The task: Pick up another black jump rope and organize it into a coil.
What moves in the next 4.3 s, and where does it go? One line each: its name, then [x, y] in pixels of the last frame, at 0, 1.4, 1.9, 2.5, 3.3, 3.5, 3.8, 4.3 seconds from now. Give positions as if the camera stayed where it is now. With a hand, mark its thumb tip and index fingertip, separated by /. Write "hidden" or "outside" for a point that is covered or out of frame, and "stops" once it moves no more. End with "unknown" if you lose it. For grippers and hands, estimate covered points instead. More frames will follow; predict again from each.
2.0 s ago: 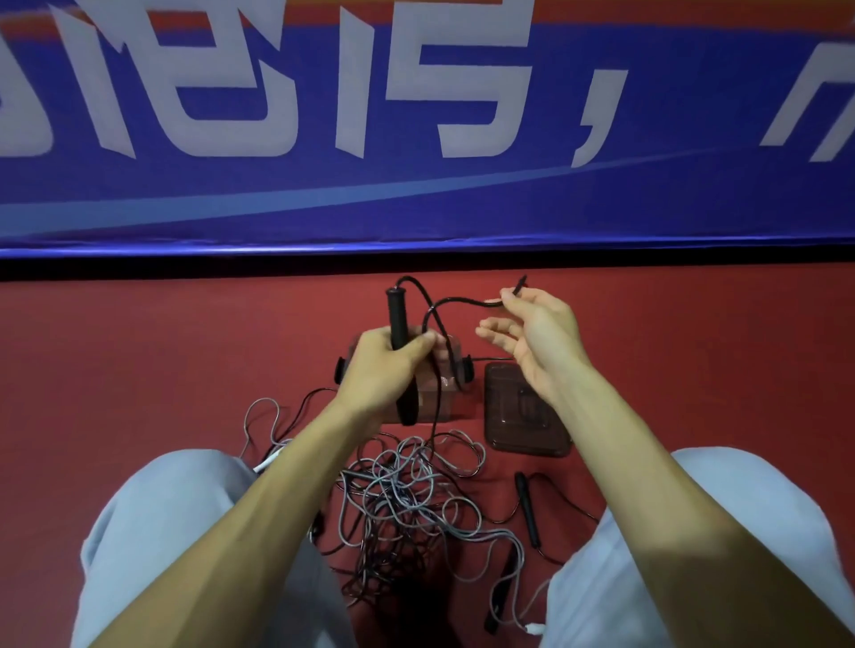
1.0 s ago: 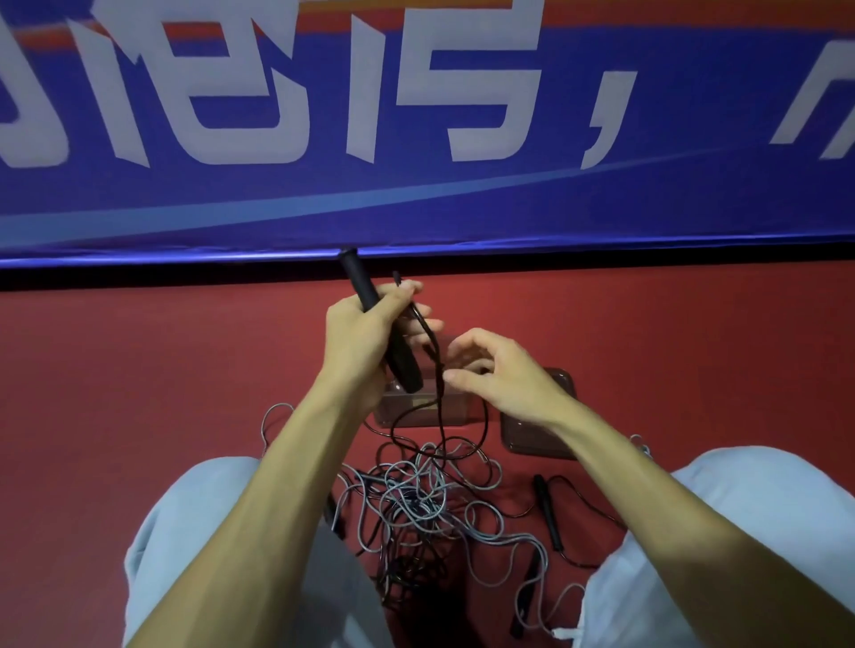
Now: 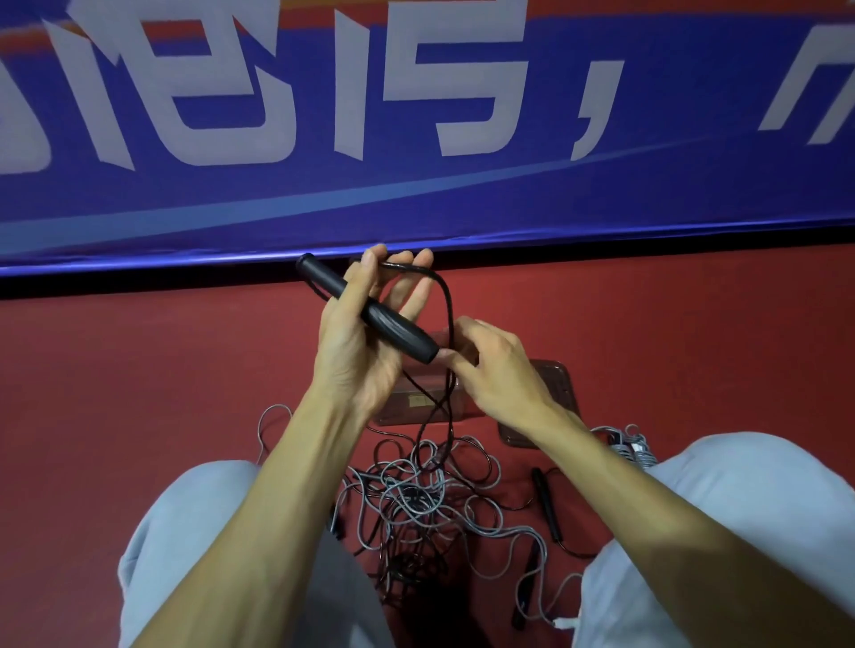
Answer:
black jump rope: [382, 321] [416, 352] [369, 328] [417, 357] [404, 345] [383, 332] [384, 337] [439, 359]
left hand: [375, 253]/[388, 250] [442, 300]/[448, 300] [357, 263]/[372, 249] [438, 372]/[456, 361] [417, 280]/[429, 281] [379, 266]/[392, 264] [390, 272]/[396, 263] [466, 371]/[479, 367]
right hand: [435, 352]/[447, 347] [483, 307]/[476, 309] [411, 412]/[401, 391] [469, 312]/[467, 311] [490, 351]/[463, 333] [438, 398]/[421, 382] [449, 358]/[444, 352] [504, 283]/[503, 283]

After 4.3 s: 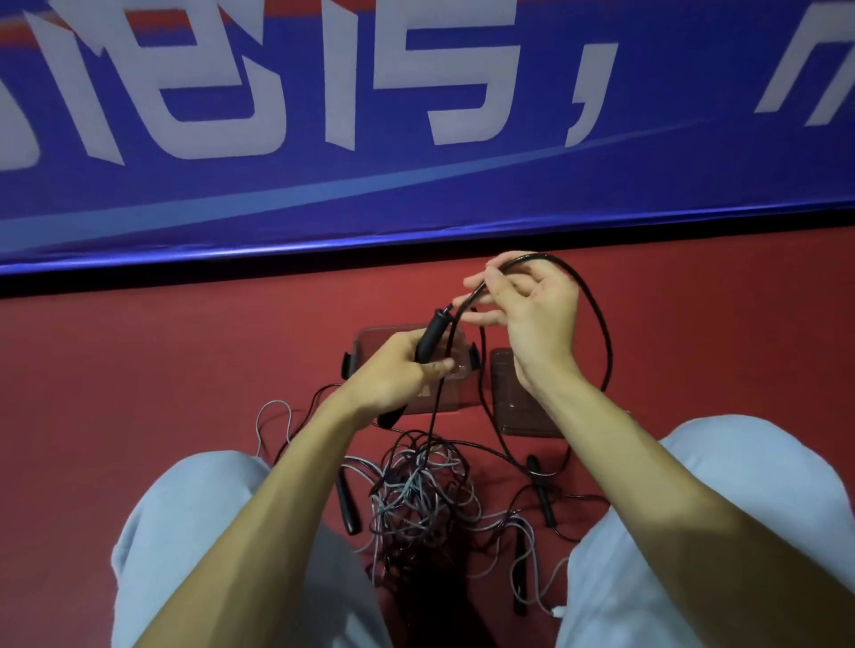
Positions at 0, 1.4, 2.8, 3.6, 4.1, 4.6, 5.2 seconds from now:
black jump rope: [426, 347] [383, 340] [377, 330] [436, 361] [405, 355] [369, 333] [409, 349]
left hand: [454, 359]/[466, 355] [412, 302]/[411, 281] [375, 261]/[387, 261] [461, 377]/[456, 386] [426, 294]/[433, 297] [365, 271]/[373, 269] [435, 354]/[446, 339]
right hand: [489, 270]/[488, 270] [470, 295]/[458, 283] [414, 375]/[408, 370] [521, 249]/[529, 237] [497, 314]/[475, 298] [434, 411]/[427, 415] [487, 311]/[476, 317]

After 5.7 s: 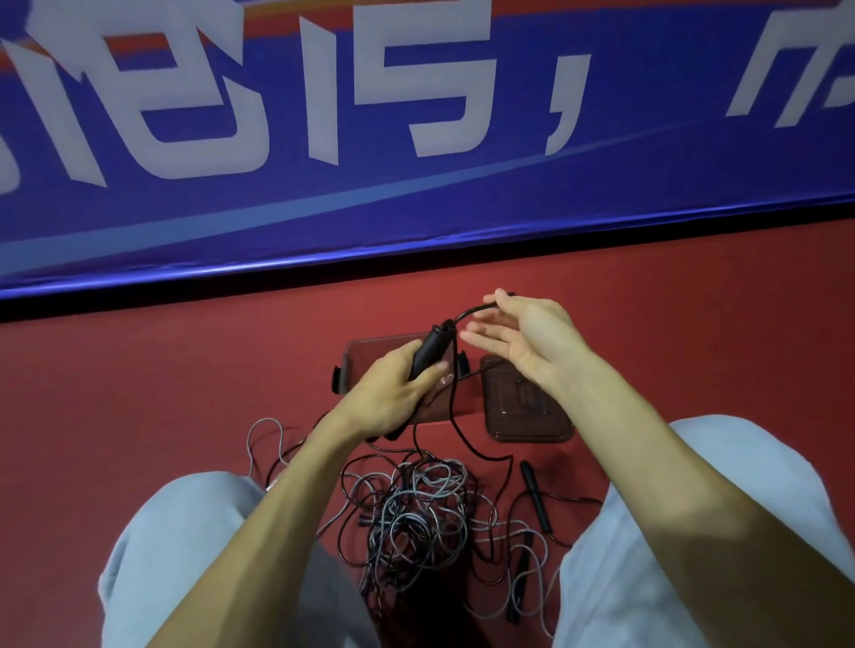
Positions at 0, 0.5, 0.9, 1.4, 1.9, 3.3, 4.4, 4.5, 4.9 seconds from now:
black jump rope: [425, 358] [423, 358] [434, 369] [445, 351] [441, 342] [460, 403] [419, 354] [417, 355] [421, 395]
left hand: [443, 363]/[431, 376] [432, 364]/[413, 352] [438, 376]/[421, 370] [447, 375]/[452, 361] [451, 360]/[448, 361] [501, 436]/[470, 395] [392, 341]/[413, 363] [393, 344]/[408, 366] [406, 375]/[394, 403]
right hand: [492, 295]/[481, 306] [444, 311]/[465, 375] [461, 342]/[467, 366] [499, 289]/[505, 305] [498, 256]/[493, 316] [460, 352]/[454, 354] [451, 426]/[440, 404] [463, 433]/[458, 417] [449, 396]/[426, 399]

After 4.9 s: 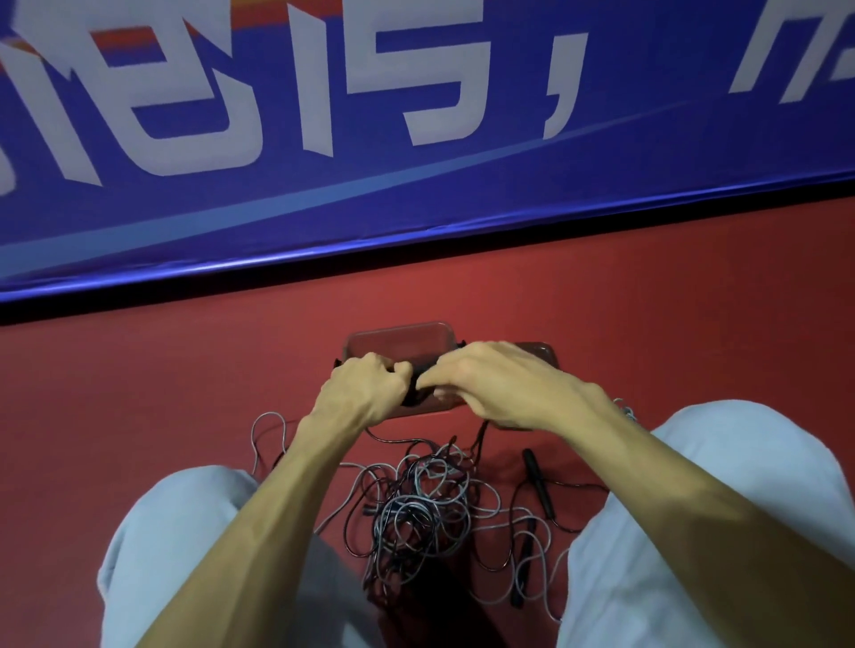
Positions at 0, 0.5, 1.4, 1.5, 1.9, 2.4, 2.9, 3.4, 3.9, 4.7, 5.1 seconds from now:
black jump rope: [417, 385] [437, 397] [452, 367] [440, 353] [407, 300] [396, 327] [456, 379] [464, 402] [447, 360] [396, 316] [423, 371]
left hand: [402, 366]/[391, 394] [422, 363]/[406, 393] [449, 390]/[460, 329] [435, 376]/[449, 317] [404, 305]/[410, 293] [411, 336]/[391, 330] [442, 405]/[440, 391] [482, 426]/[472, 394] [434, 385]/[438, 374] [398, 331]/[378, 324] [417, 393]/[408, 362]
right hand: [445, 385]/[422, 388] [426, 362]/[439, 373] [455, 333]/[467, 349] [469, 311]/[475, 328] [439, 342]/[434, 345] [474, 360]/[464, 377] [468, 330]/[471, 323] [441, 360]/[463, 350] [469, 308]/[489, 338] [478, 380]/[467, 380] [484, 367]/[438, 376]

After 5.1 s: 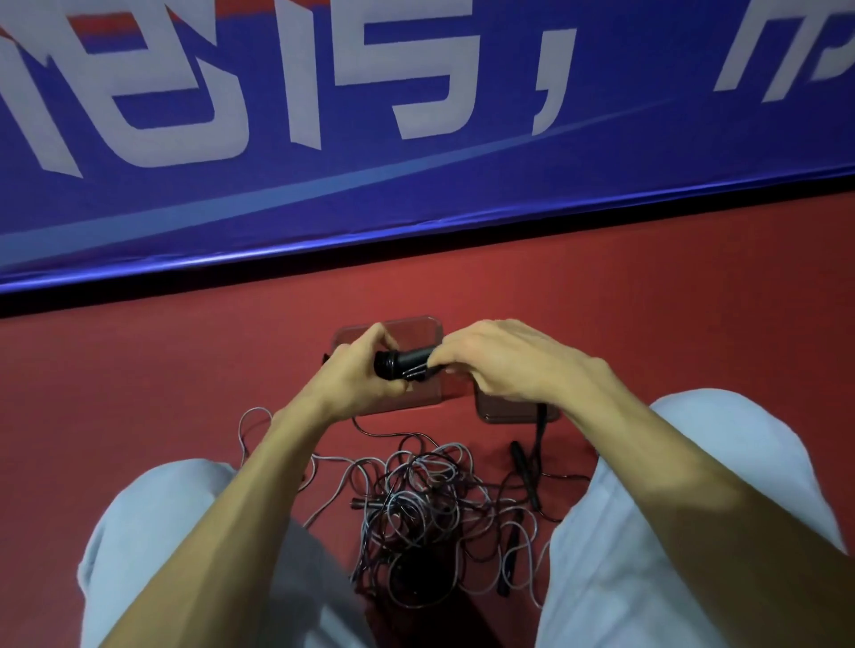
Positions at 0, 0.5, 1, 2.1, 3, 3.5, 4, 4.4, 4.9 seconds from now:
black jump rope: [410, 363] [443, 388] [409, 319] [412, 384] [398, 319] [376, 329] [407, 369] [427, 382] [418, 359]
left hand: [404, 385]/[395, 355] [459, 415]/[435, 395] [409, 319]/[405, 266] [415, 406]/[415, 384] [397, 307]/[409, 290] [378, 311]/[373, 316] [424, 384]/[412, 361] [445, 407]/[424, 384] [423, 346]/[431, 343]
right hand: [470, 359]/[425, 368] [433, 346]/[461, 342] [444, 307]/[441, 311] [443, 369]/[408, 369] [441, 299]/[429, 323] [450, 364]/[447, 363] [459, 356]/[418, 355] [430, 349]/[454, 349] [457, 317]/[447, 322]

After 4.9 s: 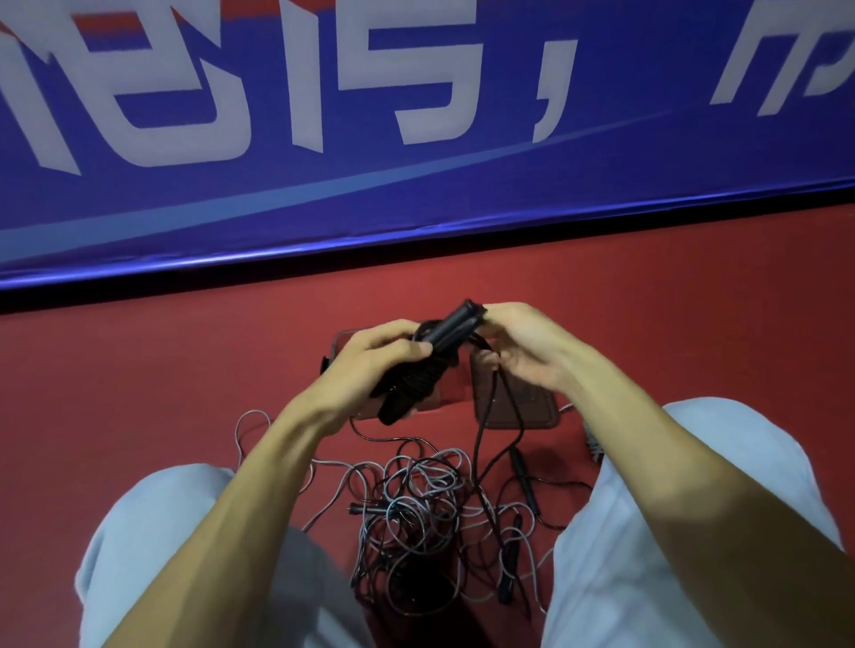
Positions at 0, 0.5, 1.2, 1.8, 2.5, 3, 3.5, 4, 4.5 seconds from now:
black jump rope: [423, 365] [402, 342] [431, 381] [438, 371] [393, 347] [408, 370] [433, 378] [410, 367] [374, 347]
left hand: [430, 352]/[438, 348] [409, 321]/[417, 320] [440, 402]/[443, 376] [461, 377]/[470, 369] [393, 315]/[401, 309] [421, 381]/[416, 354] [463, 393]/[466, 363] [420, 337]/[427, 306] [378, 305]/[388, 302]
right hand: [463, 322]/[453, 328] [461, 360]/[461, 366] [438, 360]/[438, 364] [441, 342]/[462, 338] [455, 366]/[465, 374] [444, 362]/[435, 370] [445, 335]/[444, 341] [442, 319]/[447, 345] [445, 354]/[451, 375]

